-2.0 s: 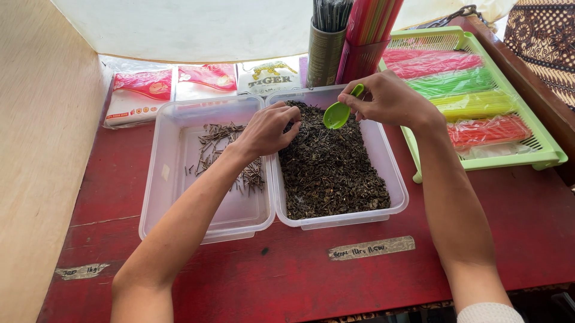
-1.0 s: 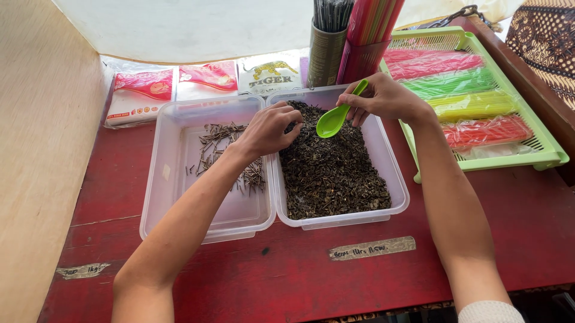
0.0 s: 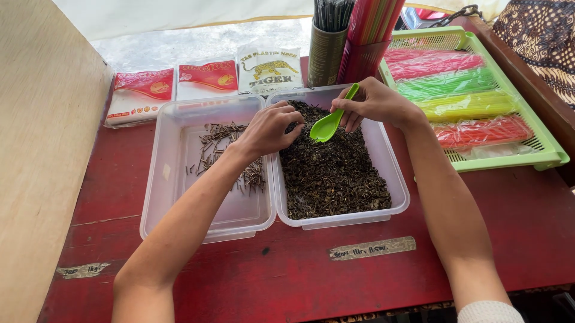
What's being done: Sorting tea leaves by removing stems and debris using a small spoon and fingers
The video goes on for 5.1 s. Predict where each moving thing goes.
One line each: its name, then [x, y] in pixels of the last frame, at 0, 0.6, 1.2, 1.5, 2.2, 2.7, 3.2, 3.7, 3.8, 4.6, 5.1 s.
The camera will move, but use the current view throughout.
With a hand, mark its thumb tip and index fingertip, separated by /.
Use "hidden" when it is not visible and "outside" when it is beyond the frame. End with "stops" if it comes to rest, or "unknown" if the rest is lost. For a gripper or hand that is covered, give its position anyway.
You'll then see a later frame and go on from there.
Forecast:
small green plastic spoon: [330, 122] [331, 110] [325, 111] [324, 107] [325, 106] [354, 96] [345, 139] [345, 132] [343, 160] [308, 153] [342, 109]
left hand: [303, 127]/[300, 126] [301, 126]/[302, 124] [303, 126]/[305, 123] [302, 127]/[308, 118] [303, 126]/[308, 123] [299, 117]/[302, 116] [292, 106]/[296, 105] [298, 116]/[300, 117] stops
right hand: [332, 103]/[333, 115] [337, 93]/[334, 103] [328, 94]/[327, 104] [328, 90]/[325, 100] [330, 90]/[326, 98] [352, 86]/[357, 94] [336, 118]/[343, 134] [336, 108]/[344, 124] [341, 148]/[345, 156] [312, 143]/[315, 148] [356, 98]/[357, 107]

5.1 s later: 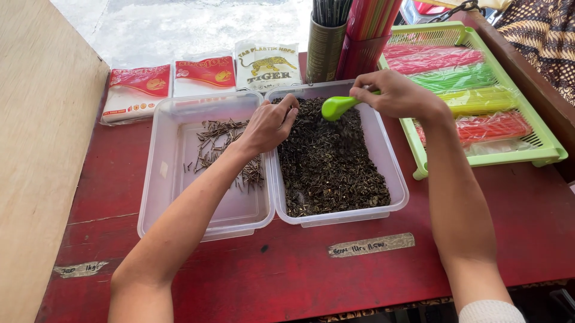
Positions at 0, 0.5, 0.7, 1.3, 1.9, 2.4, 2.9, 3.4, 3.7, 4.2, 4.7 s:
small green plastic spoon: [341, 105] [358, 122] [355, 118] [322, 152] [314, 138] [325, 112] [347, 87] [361, 88] [354, 109] [344, 122] [357, 107]
right hand: [355, 94]/[356, 103] [364, 120]/[370, 122] [365, 120]/[371, 122] [328, 149]/[327, 156] [320, 137]/[320, 139] [334, 111]/[327, 116] [356, 83]/[348, 85] [367, 95]/[362, 84] [362, 117]/[358, 118] [351, 126]/[349, 128] [358, 101]/[363, 92]

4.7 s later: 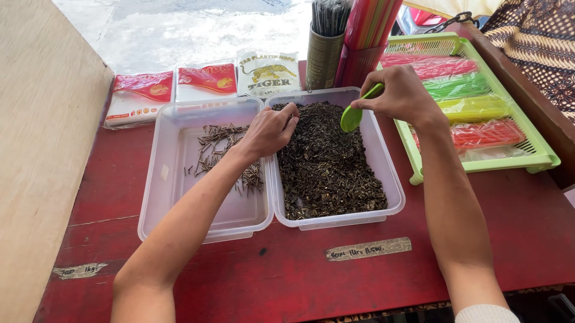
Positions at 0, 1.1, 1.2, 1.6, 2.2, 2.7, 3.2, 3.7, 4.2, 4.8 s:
small green plastic spoon: [355, 113] [329, 121] [327, 119] [325, 106] [324, 106] [322, 107] [320, 98] [322, 97] [325, 105] [325, 108]
thin brown tea stem: hidden hidden hidden hidden hidden hidden hidden [297, 103] [293, 99] [282, 95]
left hand: [296, 123]/[297, 120] [299, 124]/[299, 123] [299, 124]/[299, 122] [299, 121]/[304, 118] [299, 124]/[305, 121] [297, 122]/[302, 119] [298, 116]/[300, 115] [294, 110]/[297, 108] [290, 106]/[295, 107] [275, 95]/[280, 99]
right hand: [356, 107]/[360, 98] [333, 104]/[330, 102] [333, 104]/[329, 101] [334, 88]/[331, 87] [331, 89]/[327, 87] [329, 90]/[324, 88] [319, 88]/[315, 79] [326, 88]/[329, 101] [335, 79]/[332, 102] [331, 83]/[332, 104]

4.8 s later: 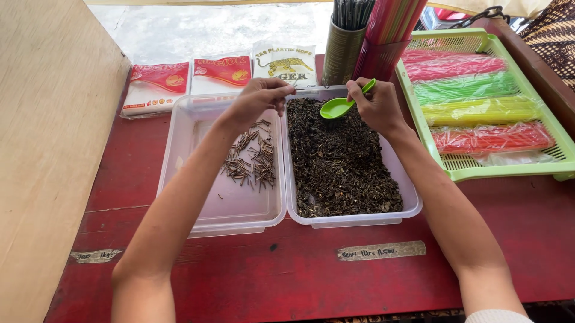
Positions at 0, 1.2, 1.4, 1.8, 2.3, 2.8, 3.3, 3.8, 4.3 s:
small green plastic spoon: [342, 104] [344, 96] [343, 91] [357, 84] [372, 110] [359, 110] [358, 97] [324, 99] [319, 115]
left hand: [292, 88]/[296, 93] [265, 121]/[264, 119] [286, 105]/[285, 103] [317, 99]/[325, 93] [312, 98]/[322, 92] [312, 97]/[321, 95] [309, 92]/[322, 91] [307, 87]/[318, 81] [305, 87]/[316, 83]
right hand: [350, 78]/[349, 100] [356, 74]/[351, 93] [350, 74]/[349, 91] [357, 79]/[365, 75] [371, 103]/[372, 109] [343, 122]/[348, 130] [348, 85]/[346, 103] [336, 98]/[331, 91] [332, 117]/[314, 108]

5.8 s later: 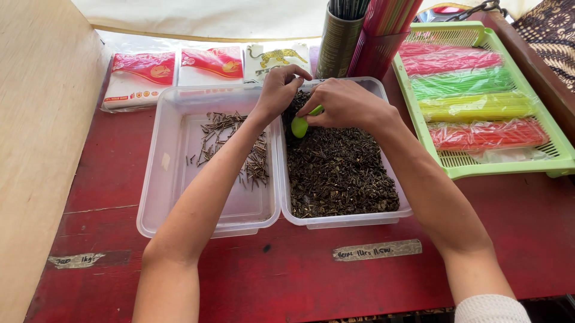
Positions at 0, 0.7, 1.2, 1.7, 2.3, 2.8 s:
small green plastic spoon: [304, 121] [355, 95] [372, 90] [353, 106] [356, 96] [360, 104]
left hand: [302, 80]/[313, 77] [302, 81]/[313, 80] [307, 83]/[314, 86] [303, 85]/[316, 85] [316, 108]/[323, 99] [318, 117]/[318, 117]
right hand: [307, 119]/[300, 120] [361, 95]/[350, 89] [378, 96]/[374, 82] [355, 107]/[347, 102] [364, 102]/[360, 93] [371, 101]/[369, 106]

